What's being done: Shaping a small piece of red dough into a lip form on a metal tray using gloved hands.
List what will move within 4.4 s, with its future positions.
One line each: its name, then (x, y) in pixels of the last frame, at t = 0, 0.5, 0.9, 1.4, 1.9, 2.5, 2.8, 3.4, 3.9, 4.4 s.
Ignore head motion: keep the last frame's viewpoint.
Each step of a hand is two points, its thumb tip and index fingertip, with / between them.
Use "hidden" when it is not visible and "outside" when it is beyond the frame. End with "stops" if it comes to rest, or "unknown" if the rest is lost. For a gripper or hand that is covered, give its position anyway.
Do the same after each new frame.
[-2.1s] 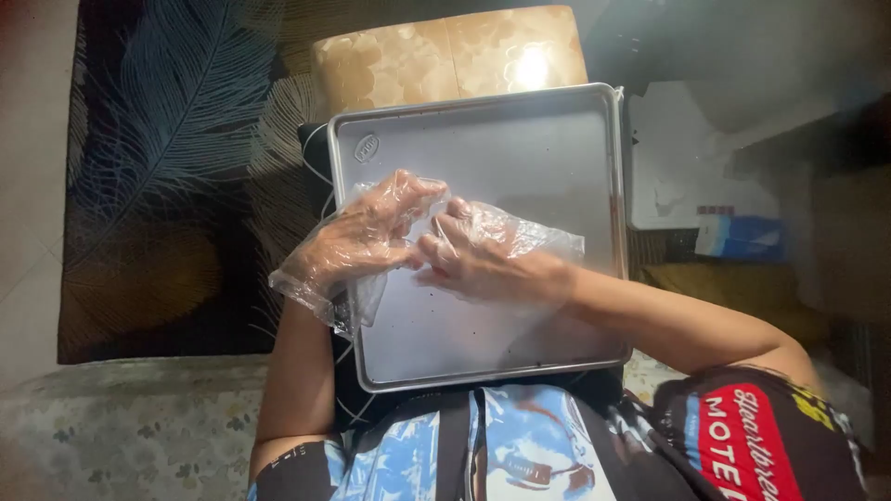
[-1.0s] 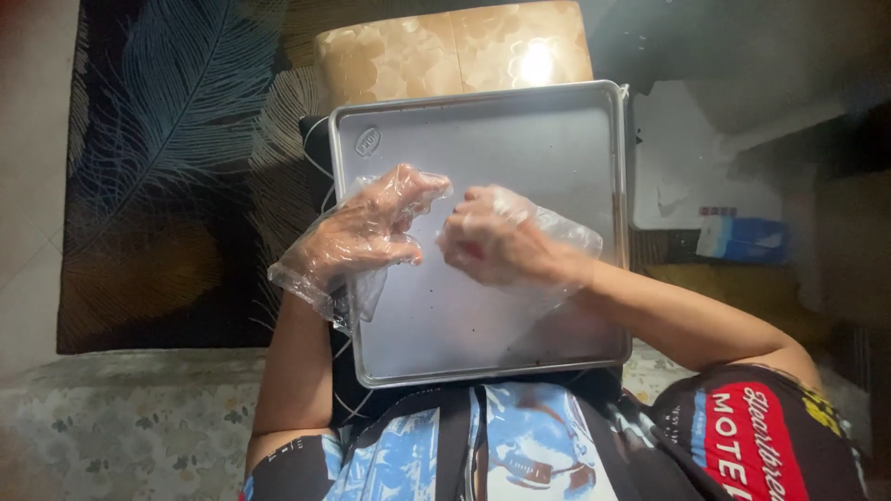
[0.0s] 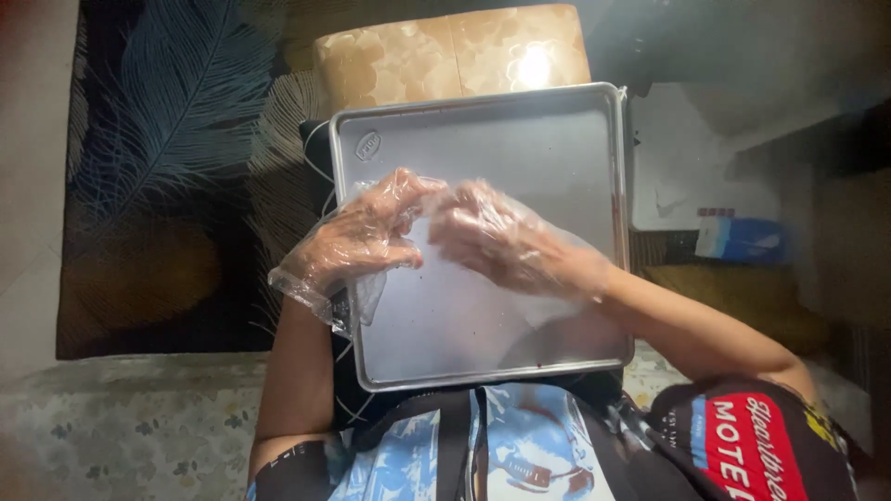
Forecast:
small piece of red dough: (457, 228) hidden hidden hidden (443, 253) (437, 228) (434, 237) (443, 242) (439, 268) (471, 263)
left hand: (435, 275)/(450, 196) (439, 275)/(454, 191) (434, 272)/(449, 197) (439, 266)/(451, 195) (424, 264)/(446, 209) (427, 276)/(452, 200) (431, 262)/(450, 203) (401, 252)/(442, 198) (414, 244)/(448, 192) (414, 249)/(449, 191)
right hand: (456, 269)/(448, 250) (426, 261)/(455, 263) (480, 278)/(457, 260) (419, 252)/(431, 244) (417, 287)/(409, 236) (424, 292)/(426, 222) (414, 293)/(401, 243) (427, 313)/(437, 244) (412, 285)/(417, 260) (444, 278)/(463, 264)

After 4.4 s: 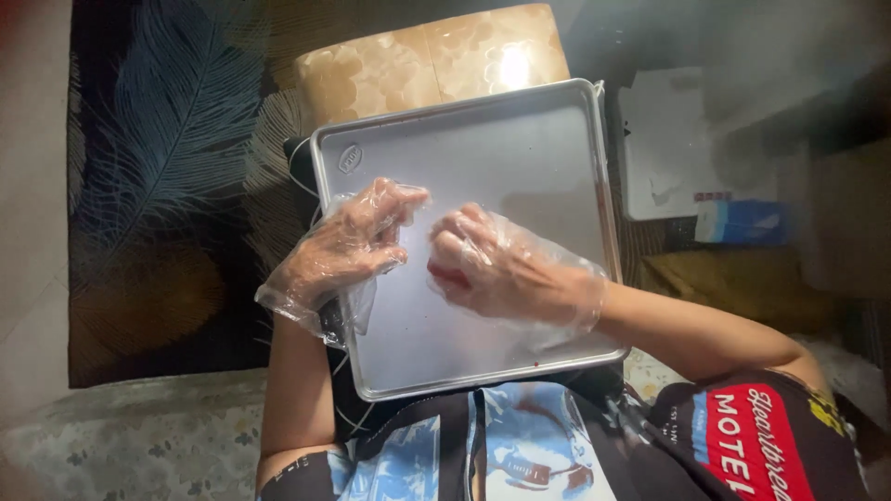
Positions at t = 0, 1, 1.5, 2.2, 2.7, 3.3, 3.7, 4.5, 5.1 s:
small piece of red dough: (452, 267) (441, 243) (466, 234) (475, 257) (470, 255) (467, 240) hidden hidden (465, 223)
left hand: (397, 257)/(428, 197) (406, 262)/(426, 200) (483, 295)/(484, 248) (497, 264)/(474, 260) (490, 256)/(473, 250) (458, 233)/(484, 245) (491, 250)/(468, 254) (502, 260)/(473, 254) (493, 249)/(486, 241)
right hand: (427, 283)/(445, 269) (446, 254)/(431, 221) (496, 211)/(475, 179) (499, 212)/(477, 181) (507, 208)/(482, 182) (505, 198)/(492, 192) (496, 206)/(479, 191) (500, 222)/(482, 192) (491, 208)/(472, 188)

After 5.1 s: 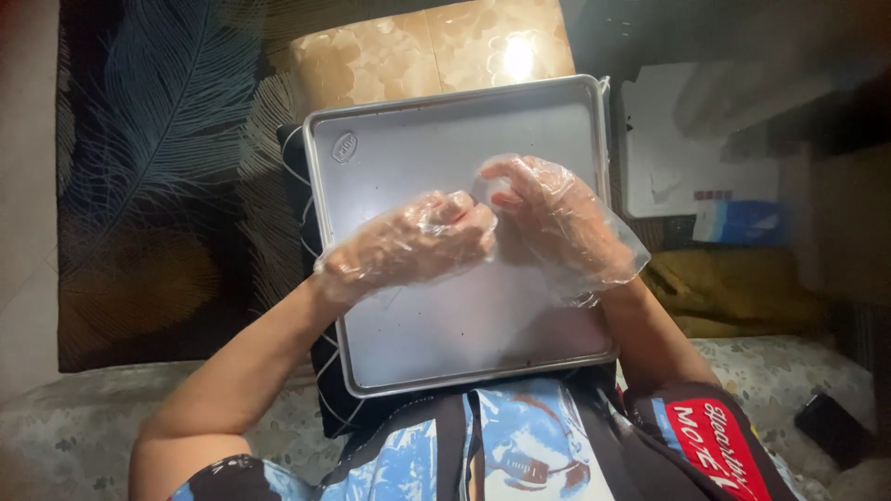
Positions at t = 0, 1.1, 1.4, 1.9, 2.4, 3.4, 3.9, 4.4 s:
small piece of red dough: (461, 220) hidden hidden (446, 229) (437, 230) (450, 236) (449, 229) (448, 222)
left hand: (489, 247)/(482, 239) (506, 269)/(488, 255) (490, 236)/(478, 242) (445, 189)/(463, 236) (444, 202)/(470, 186) (426, 174)/(444, 169) (444, 153)/(451, 133) (440, 152)/(444, 120)
right hand: (488, 205)/(468, 183) (497, 190)/(474, 169) (495, 196)/(462, 174) (467, 262)/(430, 243) (419, 255)/(390, 214) (457, 248)/(421, 248) (441, 279)/(446, 266) (410, 245)/(423, 224)

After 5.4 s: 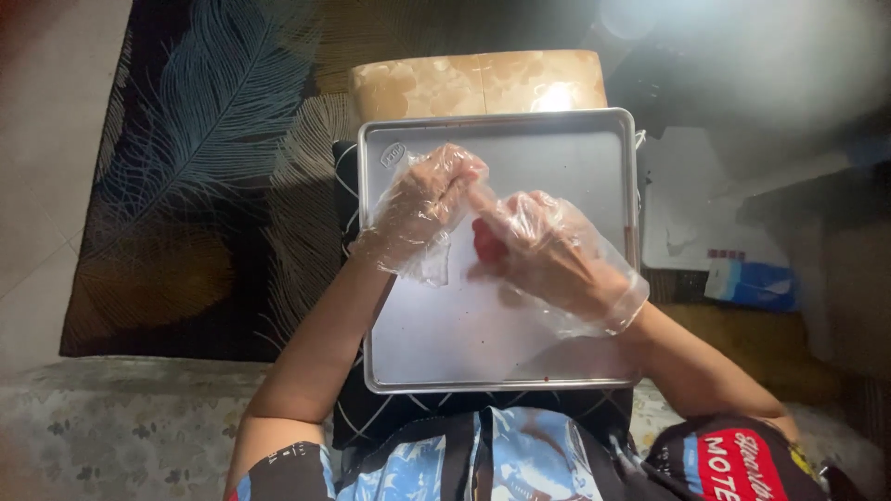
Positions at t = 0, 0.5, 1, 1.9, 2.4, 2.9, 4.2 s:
small piece of red dough: (490, 242) (472, 263) (479, 243) (496, 247) (488, 254) (481, 259) hidden
right hand: (463, 275)/(466, 196) (449, 290)/(452, 257) (451, 291)/(481, 257) (481, 251)/(482, 255) (457, 248)/(483, 243) (461, 264)/(467, 252) (473, 234)/(461, 232)

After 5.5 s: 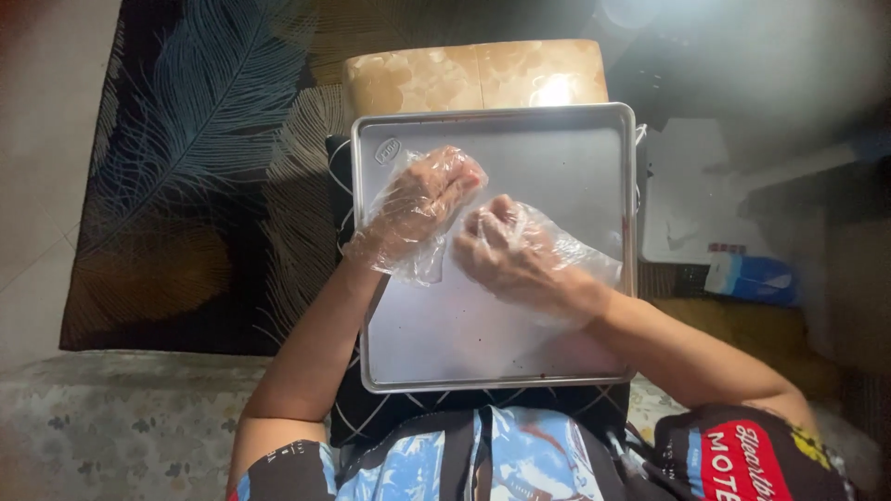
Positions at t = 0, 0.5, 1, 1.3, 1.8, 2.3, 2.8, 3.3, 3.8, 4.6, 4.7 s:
small piece of red dough: hidden (475, 232) (480, 242) (484, 249) (475, 254) (468, 258) (475, 255) (483, 251) (493, 247) (472, 239) (480, 241)
left hand: (476, 177)/(475, 191) (450, 190)/(458, 181) (476, 176)/(476, 188) (479, 177)/(480, 189) (476, 176)/(468, 189) (481, 176)/(473, 192) stops
right hand: (460, 256)/(472, 243) (447, 274)/(448, 255) (422, 261)/(440, 251) (471, 265)/(456, 259) (451, 256)/(469, 252) (444, 294)/(457, 260) (457, 255)/(457, 245) (450, 250)/(464, 242) (465, 255)/(462, 242) (467, 263)/(465, 248) (468, 257)/(474, 251)

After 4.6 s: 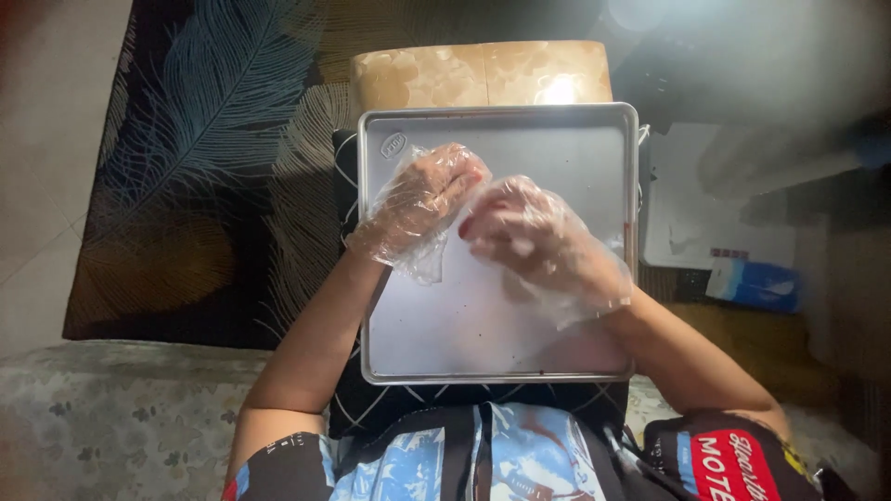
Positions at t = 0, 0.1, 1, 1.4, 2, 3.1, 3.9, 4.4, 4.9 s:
small piece of red dough: (477, 231) (484, 234) (478, 248) (463, 261) hidden (475, 242) (476, 239) (477, 237) (474, 255)
right hand: (472, 254)/(470, 240) (472, 249)/(478, 244) (448, 285)/(457, 255) (435, 268)/(454, 254) (475, 209)/(448, 228) (441, 256)/(464, 236) (439, 255)/(458, 239) (439, 279)/(448, 241) (451, 259)/(468, 264)

